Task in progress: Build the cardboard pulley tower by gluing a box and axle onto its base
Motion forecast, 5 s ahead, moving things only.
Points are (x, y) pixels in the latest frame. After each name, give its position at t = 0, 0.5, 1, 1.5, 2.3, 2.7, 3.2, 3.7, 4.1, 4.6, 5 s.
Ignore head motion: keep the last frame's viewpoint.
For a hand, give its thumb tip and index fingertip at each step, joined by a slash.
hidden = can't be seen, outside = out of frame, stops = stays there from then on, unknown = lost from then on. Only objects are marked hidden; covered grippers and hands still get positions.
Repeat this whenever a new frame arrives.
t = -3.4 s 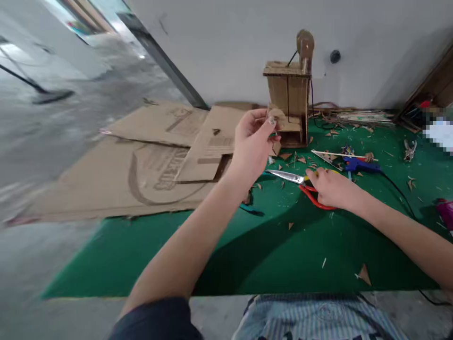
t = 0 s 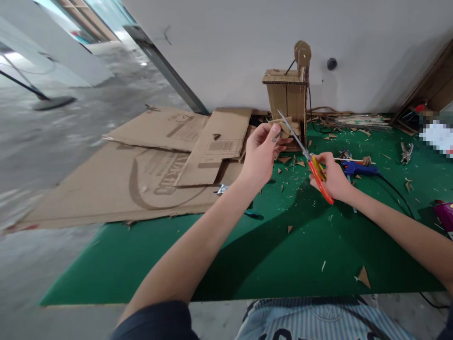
left hand: (281, 123)/(275, 136) (290, 125)/(282, 139) (294, 128)/(287, 139) (283, 122)/(279, 133) (280, 119)/(275, 130) (286, 124)/(283, 128) (291, 127)/(284, 132) (293, 130)/(286, 136) (292, 131)/(285, 138) (285, 125)/(277, 129) (283, 127)/(278, 128)
right hand: (306, 180)/(313, 160) (306, 174)/(308, 164) (311, 171)/(313, 168) (307, 168)/(310, 166) unknown

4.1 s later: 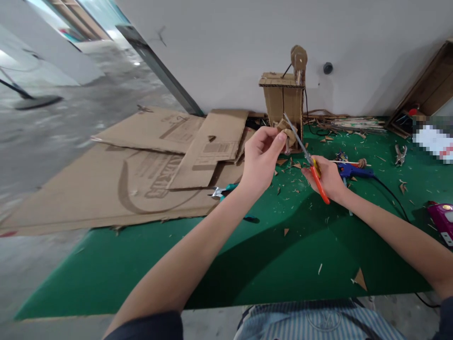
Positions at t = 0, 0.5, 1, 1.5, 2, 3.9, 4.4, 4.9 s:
scissors with orange and yellow handles: (309, 159) (310, 157) (307, 156) (306, 157) (306, 158) (317, 179) (317, 176) (318, 172)
small cardboard wheel on a short axle: (286, 134) (282, 131) (279, 133) (276, 129) (282, 131) (300, 140) (297, 137) (299, 135)
left hand: (288, 134)/(282, 140) (281, 127)/(273, 132) (279, 129)/(274, 130) (276, 126)/(276, 125) (282, 127)/(276, 127) (296, 145)/(299, 144) (292, 141)/(292, 145) (295, 143)/(294, 146)
right hand: (301, 170)/(308, 170) (303, 166)/(310, 170) (297, 172)/(304, 167) (296, 168)/(302, 168) (297, 169)/(304, 170) (305, 188)/(304, 167) unknown

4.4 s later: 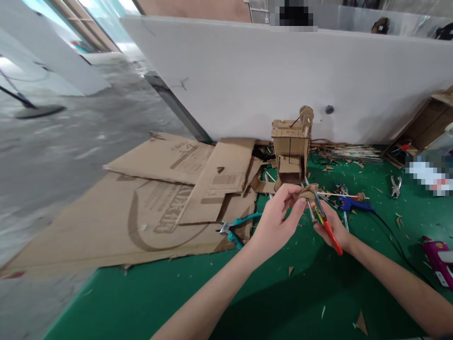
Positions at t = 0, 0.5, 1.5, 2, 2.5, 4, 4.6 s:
scissors with orange and yellow handles: (322, 215) (323, 212) (321, 212) (321, 208) (320, 201) hidden (315, 205)
small cardboard wheel on a short axle: (309, 194) (310, 192) (306, 194) (306, 194) (292, 179) (293, 182) (296, 184)
left hand: (304, 199)/(304, 200) (307, 201)/(306, 201) (304, 198)/(302, 198) (304, 196)/(302, 197) (290, 184)/(290, 176) (294, 182)/(288, 181) (296, 185)/(292, 184)

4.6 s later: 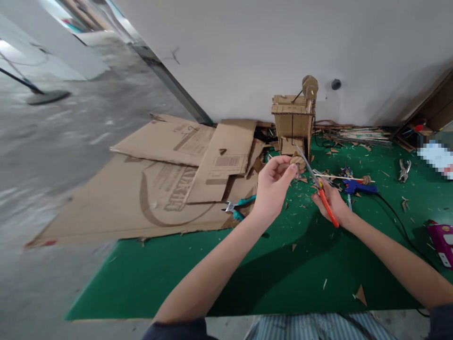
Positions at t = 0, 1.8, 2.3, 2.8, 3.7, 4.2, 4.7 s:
left hand: (297, 164)/(293, 163) (287, 158)/(285, 156) (290, 158)/(288, 160) (295, 161)/(294, 163) (299, 165)/(300, 165) stops

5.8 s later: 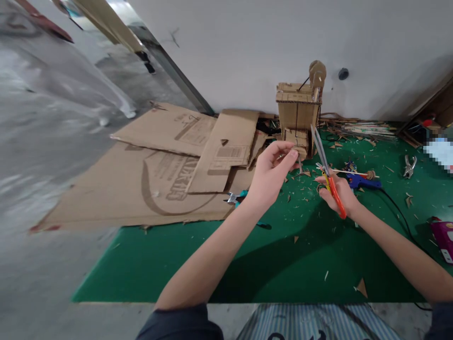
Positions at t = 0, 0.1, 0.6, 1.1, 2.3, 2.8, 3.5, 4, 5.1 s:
left hand: (300, 152)/(295, 149) (301, 152)/(296, 149) (305, 155)/(301, 156) (305, 158)/(303, 158) (300, 155)/(293, 145) (302, 158)/(288, 138) (301, 162)/(288, 140) (300, 160)/(289, 136) (306, 160)/(286, 147)

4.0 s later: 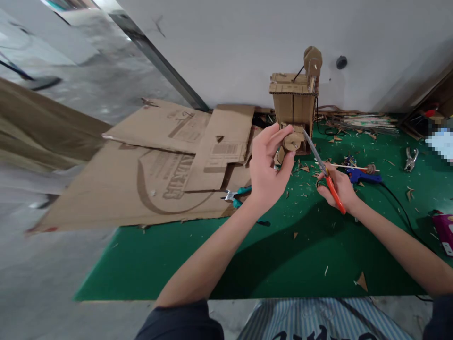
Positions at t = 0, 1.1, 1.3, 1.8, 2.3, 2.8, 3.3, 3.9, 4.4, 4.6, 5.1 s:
left hand: (296, 154)/(283, 129) (302, 155)/(281, 141) (298, 150)/(285, 137) (297, 153)/(281, 142) (292, 150)/(281, 142) (293, 150)/(285, 145) (293, 150)/(285, 146) (295, 150)/(286, 148) (290, 150)/(284, 138) (290, 154)/(283, 142) (290, 155)/(283, 144)
right hand: (316, 186)/(318, 166) (318, 182)/(318, 165) (317, 183)/(319, 166) (318, 186)/(319, 165) (317, 178)/(326, 158) (319, 175)/(328, 156) (318, 176)/(326, 164) (319, 175)/(329, 165) (318, 175)/(330, 151) stops

